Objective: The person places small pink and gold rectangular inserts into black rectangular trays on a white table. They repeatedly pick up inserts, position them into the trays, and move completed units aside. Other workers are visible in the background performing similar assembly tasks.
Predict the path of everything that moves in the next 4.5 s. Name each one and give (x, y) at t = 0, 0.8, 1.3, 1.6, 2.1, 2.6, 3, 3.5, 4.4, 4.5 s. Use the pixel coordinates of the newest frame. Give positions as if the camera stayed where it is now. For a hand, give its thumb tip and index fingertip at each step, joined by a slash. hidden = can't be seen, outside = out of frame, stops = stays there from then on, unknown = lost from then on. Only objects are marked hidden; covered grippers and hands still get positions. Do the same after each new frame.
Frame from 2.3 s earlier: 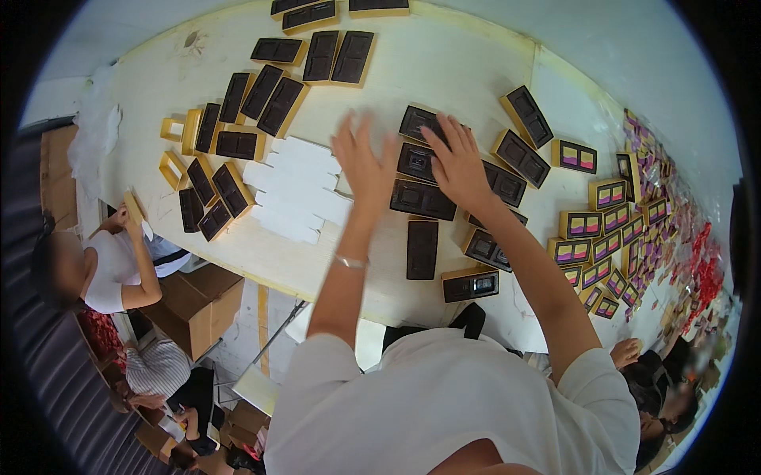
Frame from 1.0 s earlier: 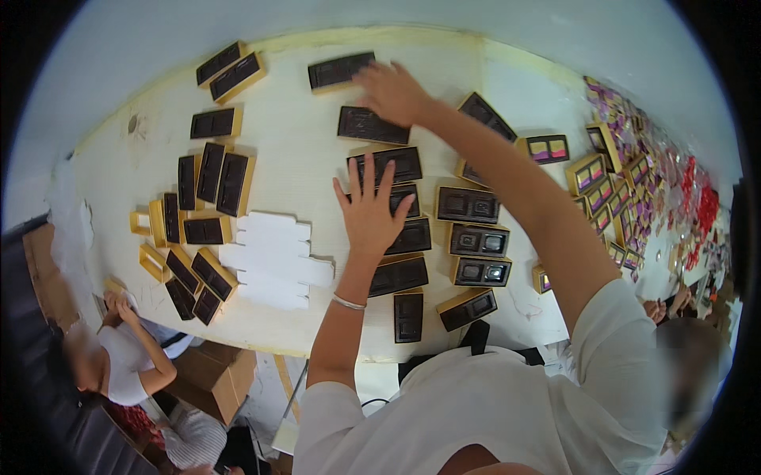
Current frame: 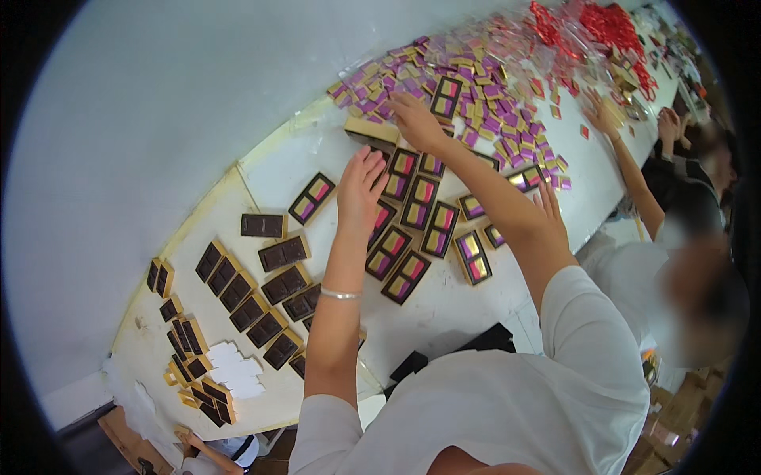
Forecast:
handful of purple-gold inserts: hidden hidden (396, 88) (403, 78) (318, 229) (315, 366) (293, 375) (273, 340) (244, 279) (249, 287)
purple and gold insert: hidden hidden hidden hidden hidden hidden hidden (272, 226) (250, 255) (250, 255)
left hand: (356, 155)/(367, 149) (380, 72)/(384, 84) (377, 68)/(383, 72) (386, 62)/(400, 61) (290, 204)/(292, 192) (296, 347)/(306, 346) (282, 351)/(292, 349) (259, 238)/(258, 205) (236, 263)/(241, 251) (235, 270)/(241, 260)
right hand: (393, 118)/(386, 103) (389, 66)/(399, 50) (374, 69)/(384, 75) (395, 71)/(397, 71) (309, 230)/(297, 211) (333, 297)/(324, 280) (390, 196)/(390, 184) (266, 233)/(269, 220) (251, 256)/(249, 249) (248, 278)/(248, 269)

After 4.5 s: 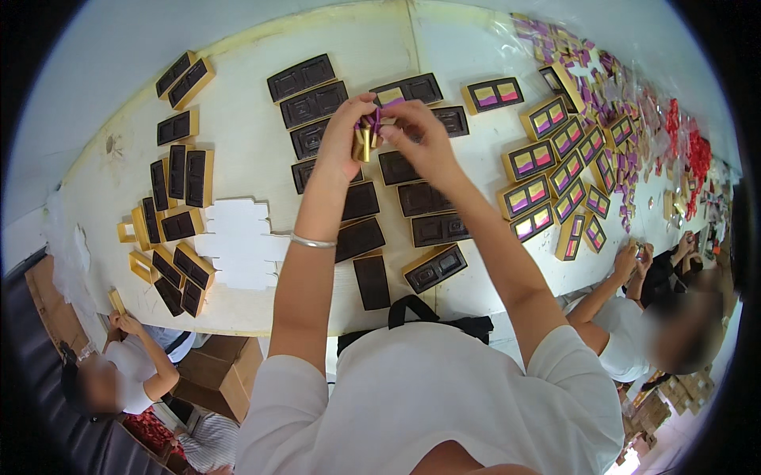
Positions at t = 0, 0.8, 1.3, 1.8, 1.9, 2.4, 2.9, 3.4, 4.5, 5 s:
handful of purple-gold inserts: (367, 135) (387, 179) (386, 192) (391, 185) (389, 171) (393, 172) (381, 195) (390, 233) (390, 209) (377, 206)
purple and gold insert: hidden (405, 152) (418, 158) (426, 154) (426, 139) (416, 127) stops
purple and gold insert: hidden hidden hidden hidden hidden hidden hidden (420, 189) (409, 162) (413, 163)
left hand: (369, 103)/(374, 97) (390, 152)/(398, 130) (406, 152)/(415, 169) (418, 153)/(414, 165) (414, 139)/(410, 145) (407, 135)/(408, 126) (374, 154)/(399, 154) (409, 194)/(415, 201) (408, 192)/(390, 163) (384, 168)/(396, 160)
right hand: (389, 124)/(389, 113) (410, 150)/(404, 150) (430, 166)/(429, 155) (430, 170)/(429, 147) (437, 151)/(435, 135) (423, 132)/(425, 127) (401, 191)/(410, 164) (425, 202)/(427, 173) (413, 172)/(414, 162) (407, 170)/(410, 159)

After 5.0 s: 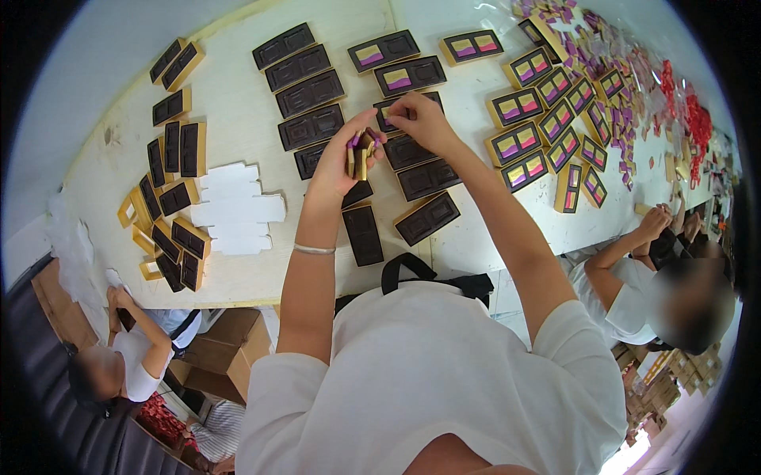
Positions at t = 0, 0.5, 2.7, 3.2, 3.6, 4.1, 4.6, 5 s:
handful of purple-gold inserts: (360, 156) (368, 186) (385, 227) (396, 225) (392, 215) (388, 203) (380, 268) (388, 271)
left hand: (363, 117)/(376, 112) (380, 144)/(398, 151) (414, 196)/(412, 205) (413, 193)/(415, 213) (405, 185)/(395, 192) (395, 180)/(404, 186) (408, 231)/(416, 233) (412, 239)/(417, 240)
right hand: (389, 122)/(391, 112) (415, 171)/(412, 150) (432, 190)/(428, 179) (426, 204)/(424, 184) (422, 190)/(417, 182) (421, 193)/(418, 182) (437, 242)/(429, 233) (430, 256)/(427, 239)

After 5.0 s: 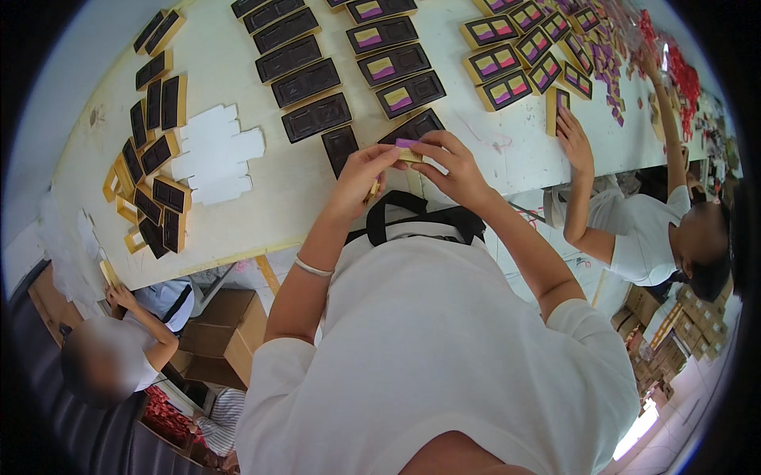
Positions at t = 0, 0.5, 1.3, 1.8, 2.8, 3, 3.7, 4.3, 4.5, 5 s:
black tray in gold box: (341, 151) (341, 151) (341, 151) (341, 151) (343, 168) stops
handful of purple-gold inserts: (373, 190) (362, 175) (344, 152) hidden hidden hidden hidden hidden hidden hidden
purple and gold insert: hidden hidden (352, 143) (344, 155) (342, 174) (339, 167) (336, 167) stops
purple and gold insert: hidden hidden hidden (326, 193) hidden hidden (295, 173) (301, 139) (304, 131) (303, 120)
left hand: (396, 150)/(402, 155) (390, 158)/(380, 137) (328, 117)/(350, 116) (332, 156)/(343, 153) (338, 191)/(322, 156) (337, 188)/(325, 151) (271, 145)/(288, 136) (302, 144)/(312, 143) (298, 139)/(308, 139) (298, 126)/(285, 110)
right hand: (418, 170)/(412, 148) (419, 163)/(410, 150) (364, 157)/(361, 136) (354, 159)/(346, 141) (360, 174)/(349, 167) (352, 170)/(348, 164) (309, 174)/(306, 165) (317, 148)/(310, 133) (318, 139)/(307, 123) (313, 125)/(313, 119)

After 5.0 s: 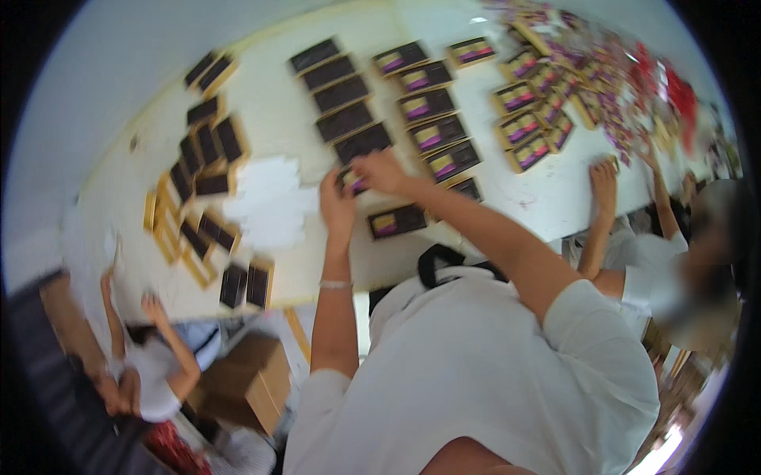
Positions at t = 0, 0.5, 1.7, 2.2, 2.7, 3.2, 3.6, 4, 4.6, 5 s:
handful of purple-gold inserts: hidden hidden (529, 26) (559, 20) (474, 60) (368, 182) (358, 162) (362, 207) (328, 190) (328, 180)
purple and gold insert: hidden hidden hidden hidden hidden (381, 164) (357, 139) (369, 175) (344, 150) (338, 146)
left hand: (347, 185)/(334, 169) (324, 194)/(308, 184) (525, 6)/(533, 14) (544, 11)/(556, 10) (452, 38)/(472, 36) (344, 156)/(363, 151) (341, 149)/(347, 132) (366, 187)/(371, 186) (333, 174)/(334, 173) (322, 156)/(333, 161)
right hand: (361, 185)/(360, 180) (432, 115)/(432, 105) (528, 11)/(525, 16) (573, 5)/(568, 4) (586, 4)/(581, 9) (410, 174)/(408, 168) (374, 149)/(372, 141) (381, 179)/(372, 167) (360, 158)/(354, 152) (345, 158)/(343, 148)

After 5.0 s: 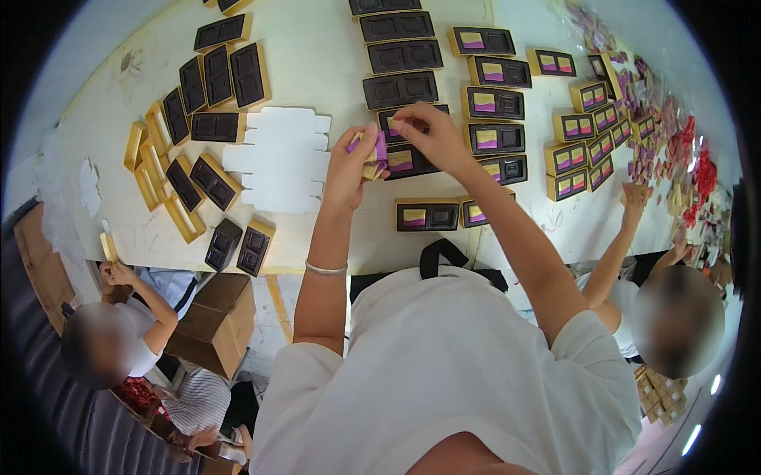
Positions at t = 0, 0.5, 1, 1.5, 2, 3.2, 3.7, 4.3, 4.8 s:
handful of purple-gold inserts: (370, 154) (366, 157) (354, 135) (374, 131) (365, 132) (362, 84) (352, 67) (348, 47) (360, 61)
purple and gold insert: hidden (374, 140) (380, 92) stops
purple and gold insert: hidden hidden hidden hidden (386, 107) (392, 56) (392, 56) (392, 56) hidden
purple and gold insert: hidden hidden hidden hidden hidden (367, 81) (383, 31) (381, 28) (379, 22)
left hand: (372, 126)/(380, 133) (365, 124)/(375, 135) (346, 102)/(360, 116) (357, 94)/(381, 105) (374, 101)/(378, 107) (346, 64)/(360, 61) (360, 45)/(359, 42) (328, 26)/(344, 22) (339, 29)/(358, 26)
right hand: (396, 133)/(395, 120) (397, 152)/(386, 136) (390, 95)/(386, 92) (381, 120)/(376, 103) (397, 116)/(386, 93) (366, 91)/(368, 71) (394, 39)/(387, 30) (377, 31)/(377, 23) (369, 52)/(365, 39)

